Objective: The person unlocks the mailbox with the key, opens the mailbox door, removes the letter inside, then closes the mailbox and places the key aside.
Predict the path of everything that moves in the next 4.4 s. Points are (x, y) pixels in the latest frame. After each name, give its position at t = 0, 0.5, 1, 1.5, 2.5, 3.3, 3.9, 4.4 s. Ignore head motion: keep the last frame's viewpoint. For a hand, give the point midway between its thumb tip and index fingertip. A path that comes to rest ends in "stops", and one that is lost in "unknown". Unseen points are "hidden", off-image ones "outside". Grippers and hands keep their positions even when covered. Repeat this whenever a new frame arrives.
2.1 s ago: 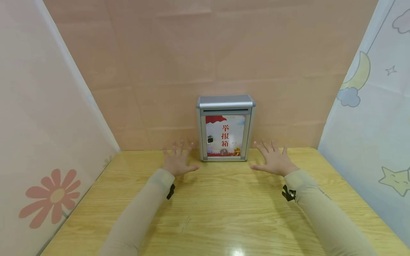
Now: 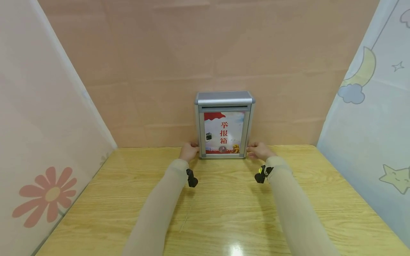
right hand: (252, 149) (252, 149) (252, 149) (252, 149) (252, 149) (253, 152) (218, 145) (210, 139)

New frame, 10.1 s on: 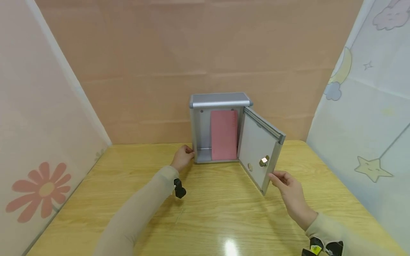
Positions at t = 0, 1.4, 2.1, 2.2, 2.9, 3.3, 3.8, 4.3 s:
mailbox door with red lettering: (259, 149) (267, 145) stops
left hand: (196, 154) (196, 154) (195, 147) (204, 144) (213, 139) (215, 136) (216, 141) (213, 140)
right hand: (275, 175) (295, 164) stops

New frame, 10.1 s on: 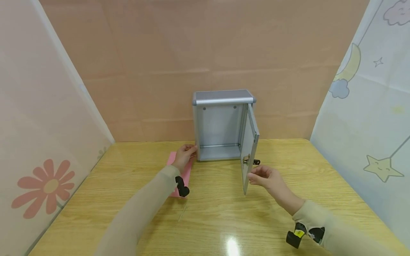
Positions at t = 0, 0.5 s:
mailbox door with red lettering: (249, 147) (240, 145)
right hand: (253, 177) (233, 174)

